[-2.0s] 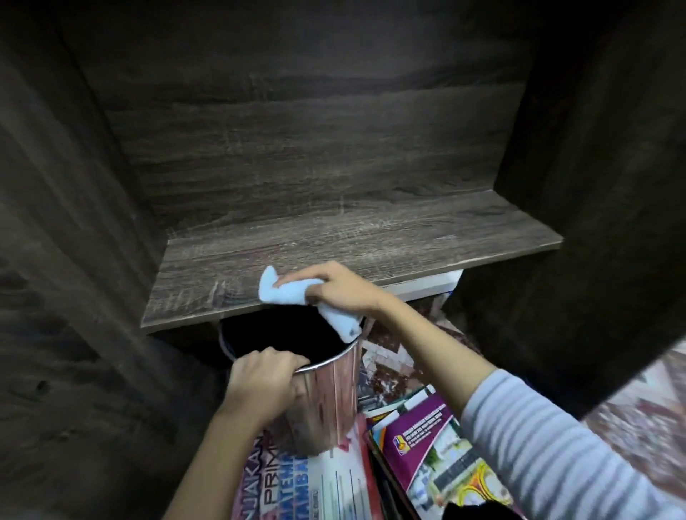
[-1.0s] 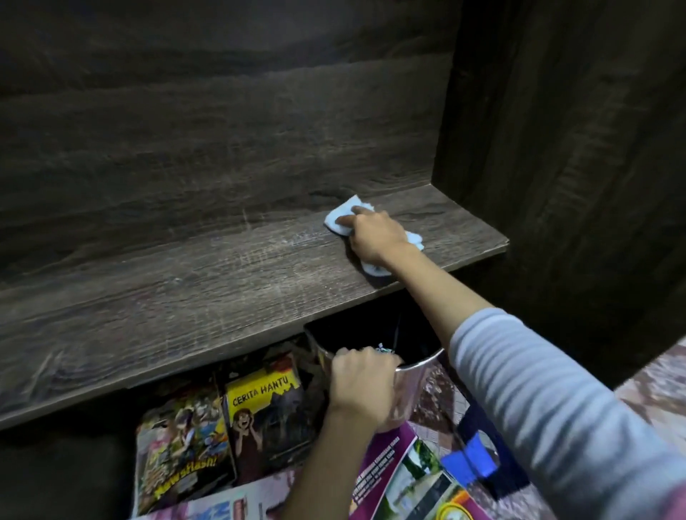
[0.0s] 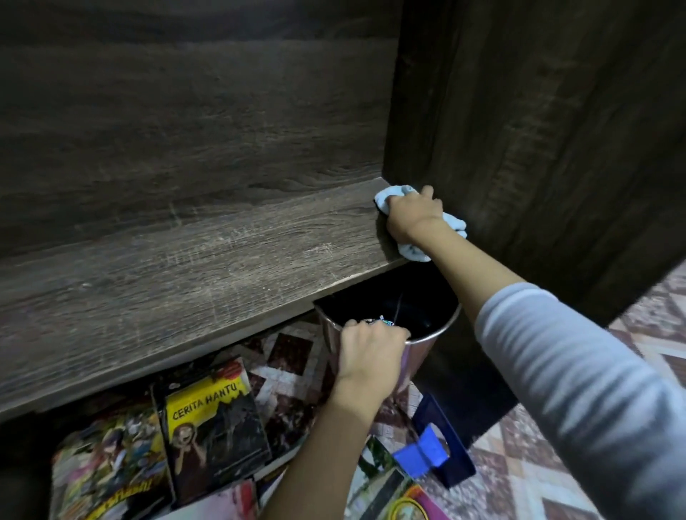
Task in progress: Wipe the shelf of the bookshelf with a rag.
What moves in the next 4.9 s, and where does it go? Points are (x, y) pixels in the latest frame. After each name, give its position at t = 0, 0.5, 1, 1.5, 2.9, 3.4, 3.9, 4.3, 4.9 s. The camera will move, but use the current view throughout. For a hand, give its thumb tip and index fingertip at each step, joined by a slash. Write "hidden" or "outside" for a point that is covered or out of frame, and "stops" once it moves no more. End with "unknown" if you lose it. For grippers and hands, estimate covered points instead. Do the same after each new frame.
light blue rag: (418, 220) (426, 264) (394, 327) (388, 315) (451, 319) (425, 200) (392, 204) (394, 206) (402, 215)
shiny metal waste bin: (391, 327) (384, 331) (367, 333) (361, 321) (355, 345) stops
left hand: (393, 336)/(399, 326) (400, 349)/(401, 337) (375, 365)/(379, 358) (382, 347)/(381, 334) (450, 292)/(452, 282) (405, 167)/(381, 162) (385, 195)/(376, 194) (381, 200)/(375, 184) (380, 229)/(389, 176)
right hand: (400, 214)/(393, 202) (430, 247)/(426, 234) (399, 345)/(412, 322) (394, 343)/(404, 307) (472, 344)/(484, 330) (451, 234)/(484, 211) (406, 213)/(422, 206) (408, 212)/(428, 207) (449, 215)/(450, 203)

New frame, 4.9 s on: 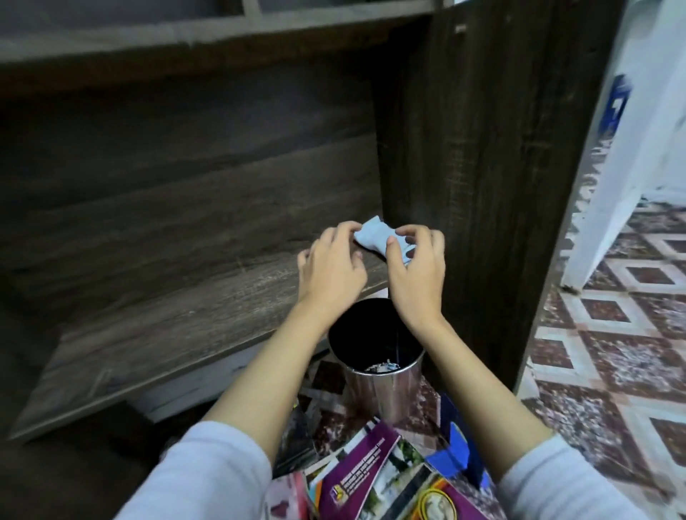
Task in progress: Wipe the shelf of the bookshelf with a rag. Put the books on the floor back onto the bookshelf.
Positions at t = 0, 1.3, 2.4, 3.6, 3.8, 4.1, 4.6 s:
purple and blue notebook: (391, 480) (391, 480) outside (267, 336) (229, 323) (227, 339) (235, 354)
left hand: (355, 251)/(358, 221) (346, 426)/(348, 408) (334, 499)/(312, 505) (47, 329)/(44, 331) outside (15, 386)/(60, 362) (130, 365)/(124, 374)
right hand: (392, 237)/(395, 231) (427, 398)/(423, 398) (417, 483)/(430, 484) (263, 316)/(287, 317) (215, 295)/(245, 300) (212, 308)/(234, 327) (194, 346)/(232, 275)

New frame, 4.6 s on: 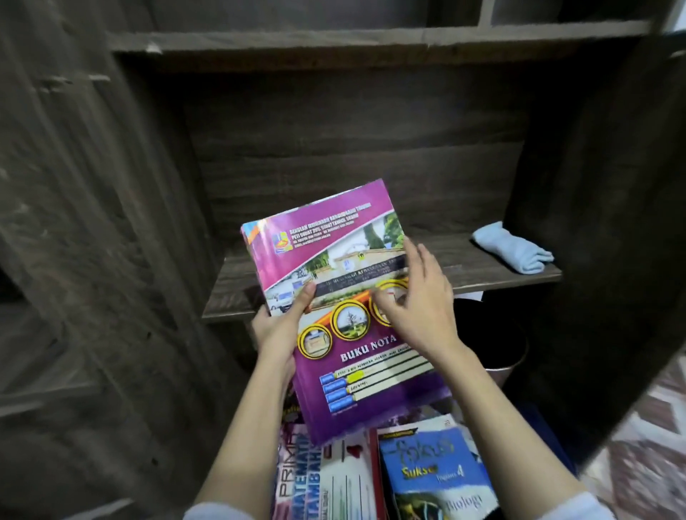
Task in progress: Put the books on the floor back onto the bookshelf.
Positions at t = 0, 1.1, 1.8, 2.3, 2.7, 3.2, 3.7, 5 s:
pink book: hidden (378, 255) (390, 285) (387, 287) (384, 285) (385, 287) (377, 285) (193, 200)
purple and blue notebook: (343, 311) (437, 198) (411, 336) (402, 345) (395, 343) (394, 343) hidden hidden
left hand: (317, 284)/(303, 292) (359, 154)/(357, 189) (353, 311)/(350, 312) (350, 321)/(348, 312) (353, 314)/(341, 307) (350, 314)/(339, 306) (326, 307)/(330, 298) (214, 181)/(123, 63)
right hand: (372, 282)/(404, 236) (407, 264)/(414, 259) (412, 299)/(424, 307) (423, 300)/(470, 335) (435, 296)/(464, 299) (433, 293)/(460, 296) (417, 281)/(426, 292) (219, 290)/(228, 251)

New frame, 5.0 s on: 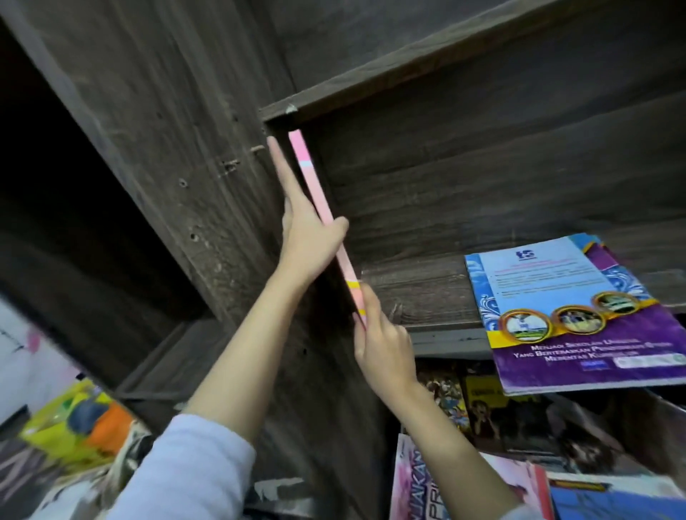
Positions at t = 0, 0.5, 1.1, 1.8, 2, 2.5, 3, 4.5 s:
purple and blue notebook: (568, 311) (568, 311) (568, 311) (568, 311) (568, 311) (548, 312) (549, 314) (455, 237)
left hand: (345, 216)/(270, 135) (316, 246)/(279, 178) (327, 245)/(288, 190) (321, 254)/(295, 203) (343, 255)/(307, 204) (469, 309)/(454, 305) (508, 332)/(487, 341) (399, 258)/(379, 254)
right hand: (356, 315)/(362, 277) (346, 338)/(354, 284) (358, 307)/(351, 267) (346, 337)/(348, 276) (382, 310)/(371, 281) (589, 283)/(596, 272) (609, 321)/(661, 316) (498, 259)/(503, 219)

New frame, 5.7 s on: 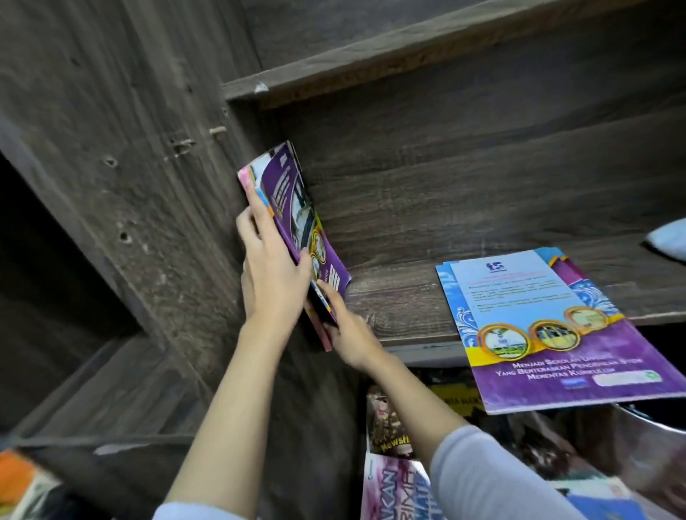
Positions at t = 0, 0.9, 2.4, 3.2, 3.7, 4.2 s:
purple and blue notebook: (547, 324) (547, 324) (547, 324) (524, 326) (515, 327) (515, 326)
left hand: (306, 248)/(243, 179) (296, 276)/(272, 227) (394, 261)/(386, 244) (486, 353)/(477, 362) (461, 352)/(449, 356) (458, 357)/(446, 354)
right hand: (327, 324)/(318, 277) (324, 351)/(332, 308) (495, 283)/(484, 278) (602, 339)/(644, 338) (574, 343)/(638, 338) (569, 351)/(625, 340)

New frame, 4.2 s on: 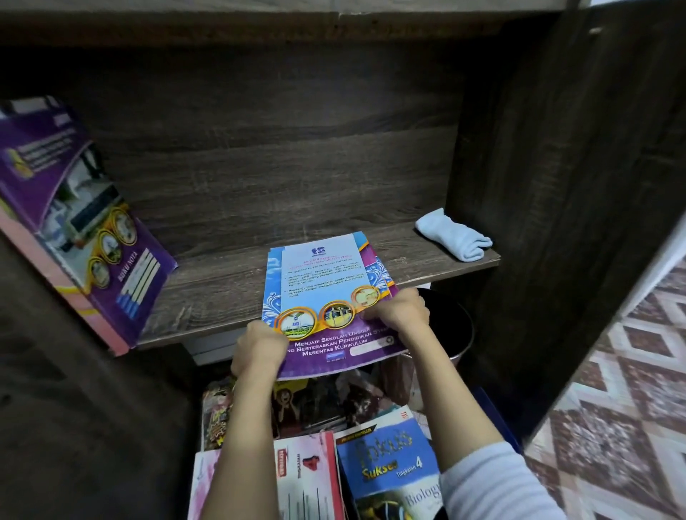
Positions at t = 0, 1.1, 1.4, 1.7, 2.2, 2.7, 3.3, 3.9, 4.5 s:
purple and blue notebook: (327, 300) (234, 210) (67, 168) (49, 211) (65, 218) (78, 224) (91, 222) (81, 223) (81, 228)
purple and blue notebook: hidden (355, 296) (355, 296) (355, 296) (355, 296) (355, 296) (355, 296) (355, 296) (340, 293)
left hand: (272, 335)/(264, 334) (150, 214)/(152, 210) (108, 128)/outside (3, 212)/outside (32, 226)/outside (38, 226)/outside (79, 262)/(12, 211) (89, 270)/(1, 198) (254, 299)/(233, 291)
right hand: (355, 315)/(394, 301) (258, 246)/(261, 191) (149, 296)/(131, 231) (119, 344)/(88, 280) (134, 324)/(108, 271) (141, 353)/(121, 285) (125, 347)/(152, 320) (158, 341)/(149, 311) (356, 291)/(364, 281)

